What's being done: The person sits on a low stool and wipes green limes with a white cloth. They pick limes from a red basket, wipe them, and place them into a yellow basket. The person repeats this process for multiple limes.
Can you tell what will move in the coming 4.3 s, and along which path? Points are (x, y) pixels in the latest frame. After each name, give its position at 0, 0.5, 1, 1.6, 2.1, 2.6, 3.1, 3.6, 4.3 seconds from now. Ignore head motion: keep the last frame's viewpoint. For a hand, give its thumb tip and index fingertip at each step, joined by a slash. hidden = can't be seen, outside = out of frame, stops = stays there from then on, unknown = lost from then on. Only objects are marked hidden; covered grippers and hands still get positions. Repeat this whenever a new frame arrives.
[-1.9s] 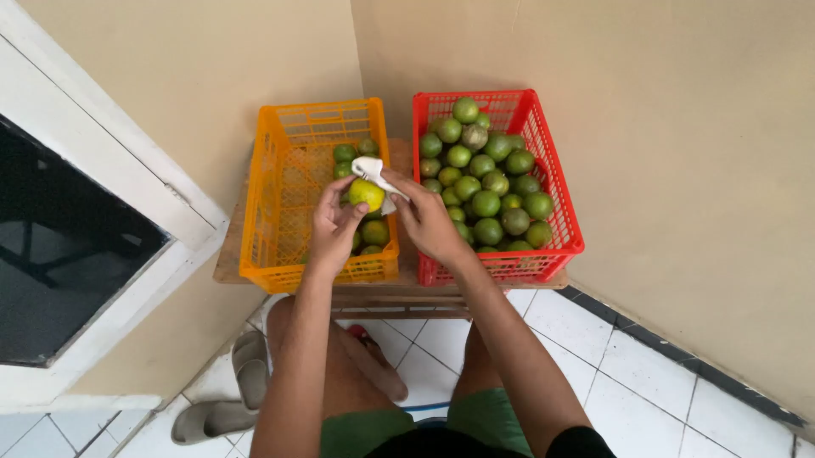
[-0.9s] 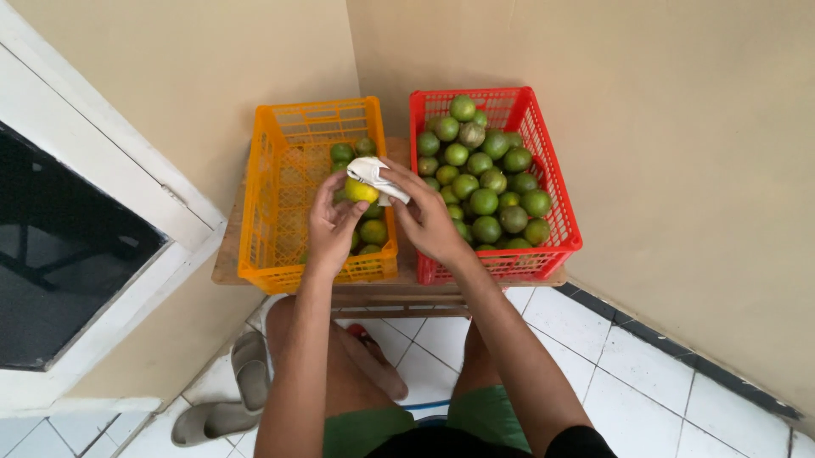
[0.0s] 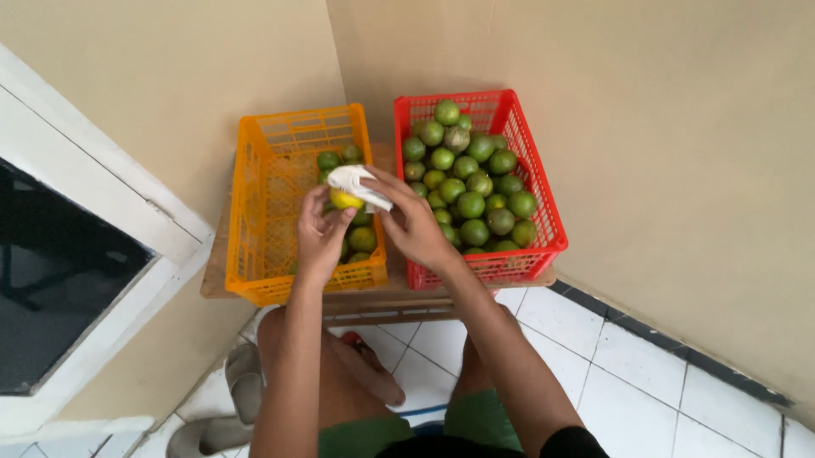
white printed cloth: (355, 183) (357, 181) (367, 167) (350, 182) (353, 197) (377, 205) (368, 213) (360, 214) (349, 197)
yellow-green lime: (346, 196) (350, 196) (360, 202) (358, 208) (378, 192) hidden hidden hidden (370, 215)
left hand: (353, 206)/(333, 183) (355, 208)/(338, 185) (365, 213)/(348, 188) (343, 200)/(352, 187) (360, 214)/(349, 187) (366, 223)/(388, 208) (350, 224)/(382, 216) (334, 229)/(362, 215) (336, 218)/(344, 188)
right hand: (378, 209)/(356, 177) (379, 210)/(359, 180) (363, 221)/(350, 170) (357, 228)/(353, 183) (369, 206)/(377, 172) (375, 221)/(372, 183) (368, 235)/(359, 199) (356, 241)/(351, 197) (367, 231)/(365, 189)

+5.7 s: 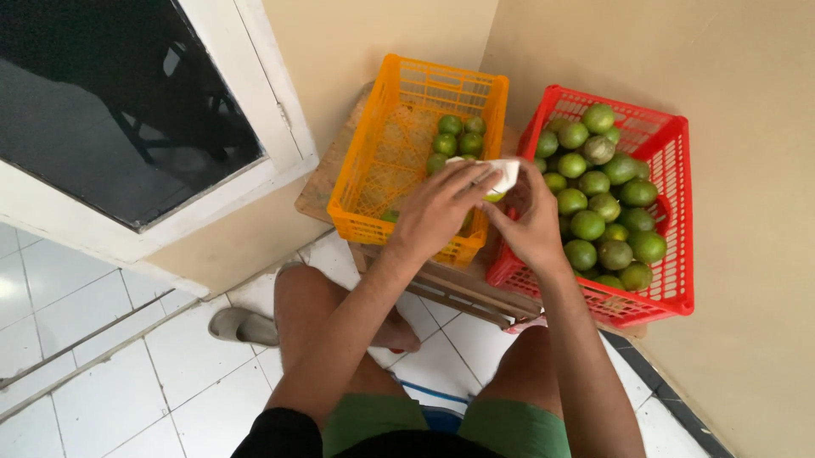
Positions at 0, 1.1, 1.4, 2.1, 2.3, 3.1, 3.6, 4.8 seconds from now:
white printed cloth: (498, 173) (475, 214) (463, 211) (367, 165) (369, 165) (369, 166) (370, 167) (373, 177)
yellow-green lime: (494, 190) (491, 185) (530, 169) (404, 174) (402, 189) (400, 199) stops
left hand: (474, 187)/(495, 173) (489, 183)/(496, 160) (459, 197)/(466, 180) (361, 156)/(357, 147) (363, 159)/(357, 149) (366, 156)/(359, 149) (368, 158)/(360, 150) (371, 165)/(365, 158)
right hand: (479, 206)/(503, 158) (487, 207)/(500, 160) (519, 183)/(557, 154) (400, 188)/(387, 161) (401, 205)/(384, 182) (399, 212)/(388, 185) (427, 161)/(420, 138) (579, 236)/(596, 210)

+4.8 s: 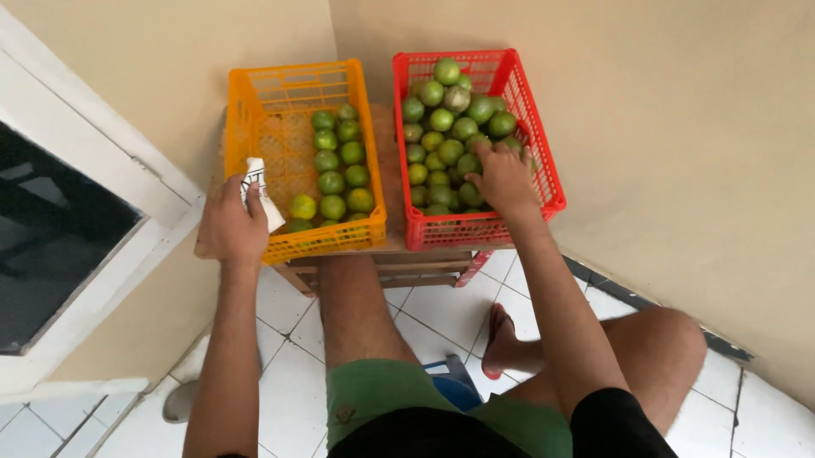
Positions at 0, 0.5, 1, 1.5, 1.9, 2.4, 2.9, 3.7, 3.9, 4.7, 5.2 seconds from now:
white printed cloth: (261, 195) (259, 195) (288, 164) (427, 139) (426, 140) (430, 141) (443, 140) stops
green lime: (470, 165) (475, 149) (470, 149) (460, 136) (455, 141) (465, 141) (459, 145) (466, 150) (470, 148) (459, 156) (461, 154)
left hand: (254, 184)/(245, 179) (248, 184)/(240, 178) (280, 154)/(266, 143) (432, 132)/(416, 119) (433, 139)/(422, 119) (437, 141)/(429, 118) (439, 157)/(447, 117) (438, 162)/(452, 120) (438, 165)/(453, 121) (441, 160)/(454, 121) (439, 156)/(449, 119)
right hand: (469, 179)/(473, 151) (467, 172)/(479, 132) (463, 173)/(472, 133) (451, 148)/(473, 118) (445, 157)/(461, 118) (464, 151)/(480, 120) (446, 158)/(469, 125) (454, 161)/(477, 136) (457, 154)/(471, 126) (447, 164)/(462, 133) (447, 164)/(463, 135)

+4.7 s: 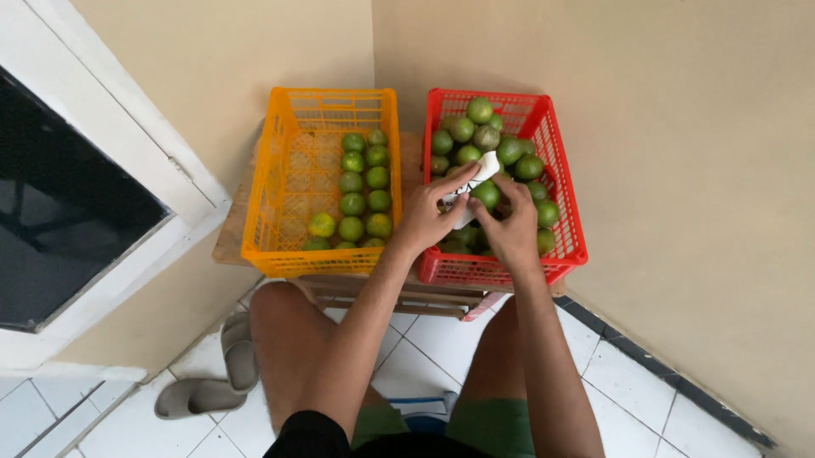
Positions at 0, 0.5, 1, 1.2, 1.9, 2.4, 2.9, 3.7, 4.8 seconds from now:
right hand: (470, 201)/(489, 174) (470, 202)/(490, 176) (473, 199)/(494, 174) (473, 202)/(499, 169) (479, 203)/(509, 174) (472, 206)/(494, 174) stops

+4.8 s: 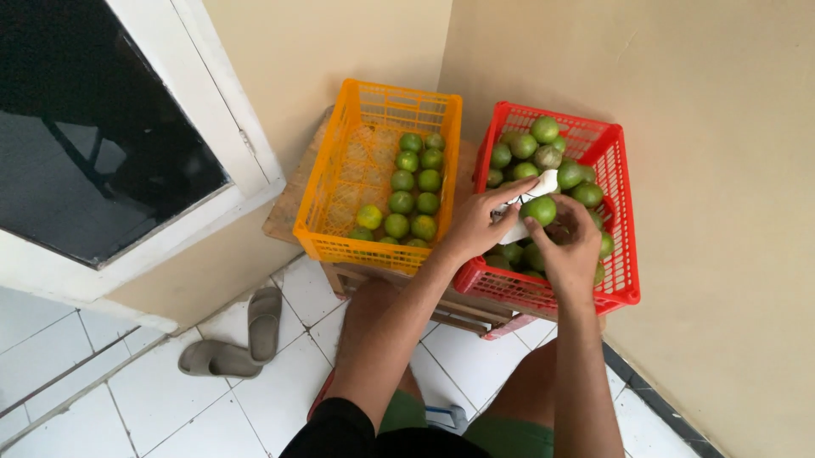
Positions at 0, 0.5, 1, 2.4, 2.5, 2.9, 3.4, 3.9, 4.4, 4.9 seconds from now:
white printed cloth: (523, 201) (525, 204) (523, 202) (519, 208) (519, 212) (525, 218) (557, 188) (539, 194) (545, 192) (546, 191)
green lime: (539, 210) (544, 210) (541, 210) (538, 204) (538, 202) (543, 202) (530, 192) (525, 195) stops
left hand: (514, 207)/(540, 176) (516, 206)/(538, 179) (515, 201)/(537, 177) (539, 227)/(542, 186) (540, 221)/(543, 181) (543, 214)/(547, 177) (532, 204)/(526, 174) (528, 208)/(523, 179) stops
right hand: (523, 221)/(552, 197) (528, 215)/(562, 192) (529, 218)/(565, 192) (539, 208)/(549, 192) (560, 202)/(549, 193) (566, 199)/(538, 195) (558, 210)/(567, 189) (547, 222)/(538, 184) (546, 228)/(541, 181) (535, 221)/(549, 178)

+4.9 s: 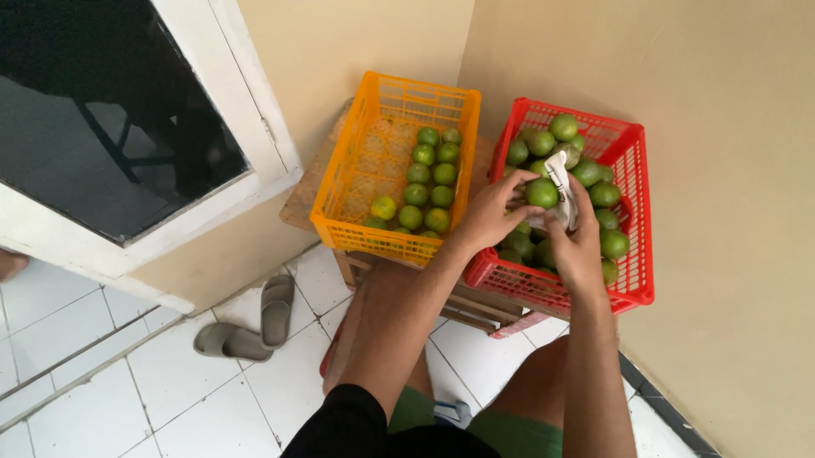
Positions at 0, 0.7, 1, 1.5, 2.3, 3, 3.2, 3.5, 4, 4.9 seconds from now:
green lime: (541, 195) (537, 187) (539, 188) (543, 191) (523, 189) (538, 196) (531, 193) (538, 196) (534, 185) (539, 194)
left hand: (541, 208)/(539, 179) (541, 204)/(532, 176) (543, 206)/(532, 177) (548, 207)/(541, 177) (546, 204)/(521, 172) (549, 208)/(534, 182) (547, 206)/(532, 180) (547, 208)/(539, 178) (541, 200)/(535, 166) (542, 213)/(542, 176)
right hand: (549, 217)/(565, 175) (549, 225)/(559, 175) (554, 223)/(561, 174) (560, 230)/(562, 176) (549, 227)/(543, 177) (555, 227)/(554, 178) (555, 231)/(549, 180) (558, 229)/(560, 177) (568, 218)/(563, 197) (565, 211)/(553, 179)

